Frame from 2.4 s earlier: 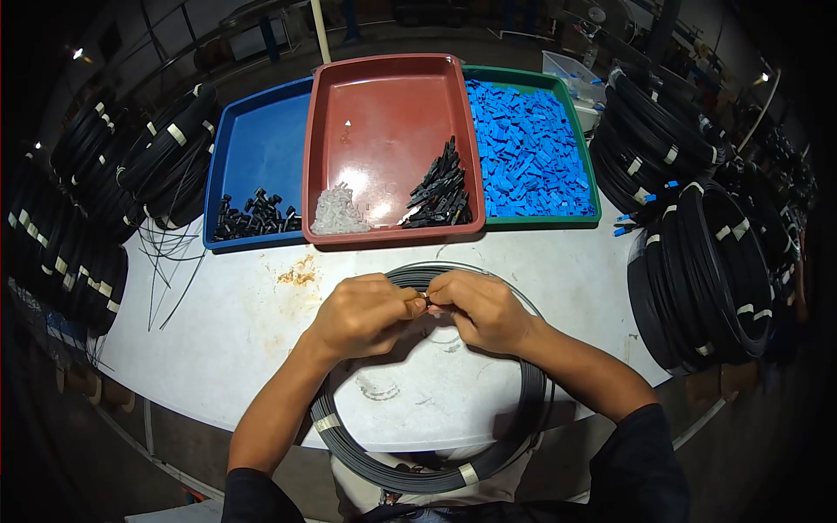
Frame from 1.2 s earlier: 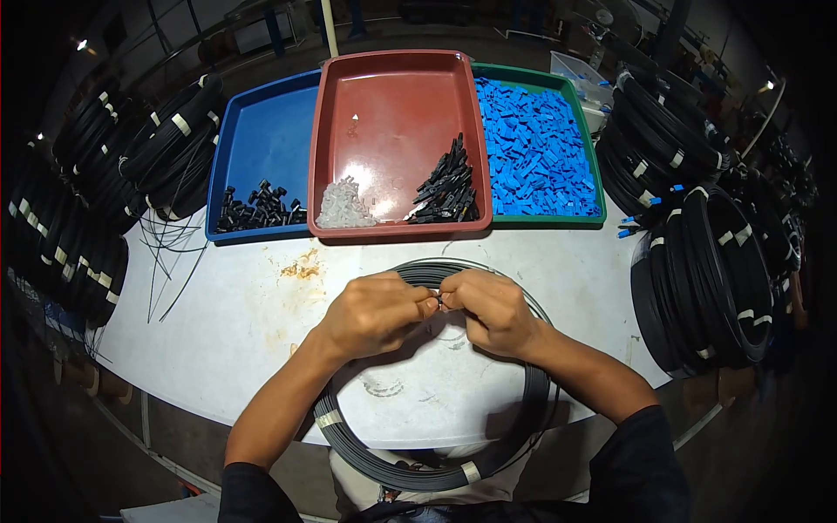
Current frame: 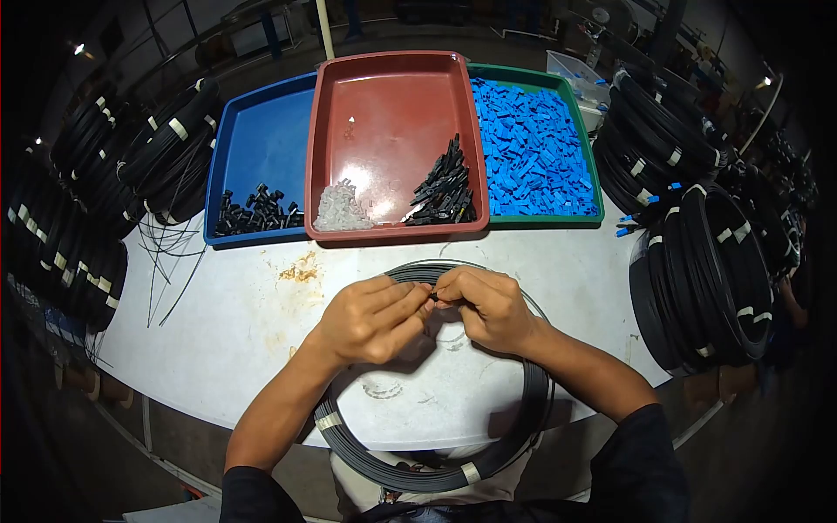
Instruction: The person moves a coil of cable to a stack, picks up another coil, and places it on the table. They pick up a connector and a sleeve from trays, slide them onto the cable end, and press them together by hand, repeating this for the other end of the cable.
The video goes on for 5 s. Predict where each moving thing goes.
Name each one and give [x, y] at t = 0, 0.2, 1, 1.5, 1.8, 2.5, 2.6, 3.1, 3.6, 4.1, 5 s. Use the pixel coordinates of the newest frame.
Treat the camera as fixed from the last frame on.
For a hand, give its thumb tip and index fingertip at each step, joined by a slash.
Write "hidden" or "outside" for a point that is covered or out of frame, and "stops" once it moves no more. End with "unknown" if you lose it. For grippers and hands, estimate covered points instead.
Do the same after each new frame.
blue cable connector: hidden hidden hidden [417, 293] [414, 294] [410, 291] [411, 291] [415, 294] [420, 296] [416, 294] [447, 247]
black tapered connector sleeve: [434, 295] [434, 295] [433, 292] [437, 290] [436, 289] [434, 287] [435, 288] [438, 292] [439, 290] [438, 288] [471, 255]
left hand: [417, 308]/[418, 306] [417, 311]/[416, 302] [419, 300]/[419, 299] [424, 303]/[424, 265] [423, 303]/[417, 246] [418, 295]/[420, 278] [421, 297]/[423, 282] [414, 313]/[423, 300] [426, 304]/[409, 217] [421, 302]/[409, 218] [434, 513]/[454, 478]
right hand: [458, 301]/[451, 297] [453, 302]/[453, 300] [450, 297]/[445, 292] [458, 295]/[454, 291] [458, 295]/[454, 292] [452, 298]/[452, 291] [453, 296]/[454, 292] [468, 294]/[453, 292] [462, 294]/[453, 292] [466, 293]/[458, 291] [492, 251]/[474, 238]

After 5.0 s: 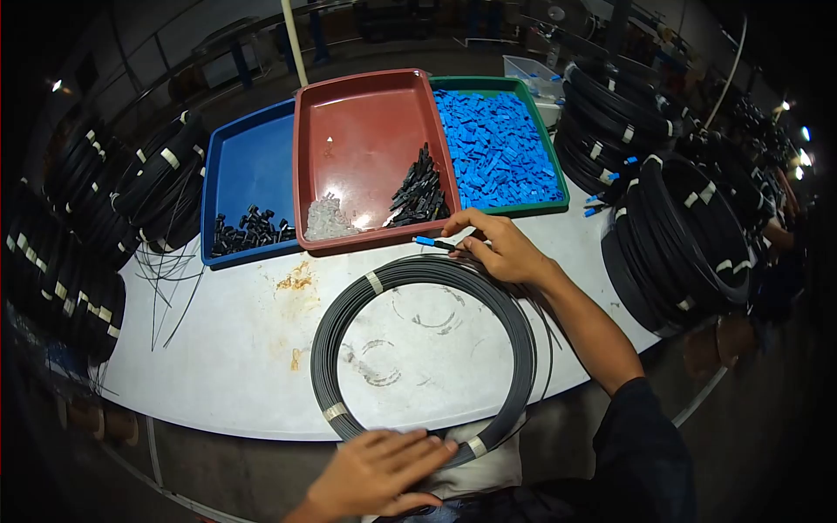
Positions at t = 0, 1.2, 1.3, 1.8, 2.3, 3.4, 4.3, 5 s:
coil of black cable with tape bands: [424, 362] [357, 305] [334, 304] [367, 354] [415, 374] [416, 368] [403, 359] [398, 351]
blue cable connector: [425, 241] [492, 259] [486, 255] hidden hidden hidden [531, 249] [531, 249]
black tapered connector sleeve: [447, 246] [477, 240] [480, 239] hidden hidden hidden [515, 245] [515, 245]
left hand: [445, 486]/[458, 446] [290, 408]/[218, 334] [255, 382]/[205, 333] [263, 389]/[259, 372] [345, 404]/[304, 373] [348, 417]/[326, 374] [349, 404]/[334, 356] [250, 228]/[253, 218]
right hand: [466, 240]/[448, 230] [525, 244]/[503, 214] [527, 248]/[508, 232] [488, 295]/[447, 234] [453, 251]/[451, 230] [442, 193]/[439, 186] [397, 257]/[398, 254] [398, 268]/[402, 263]

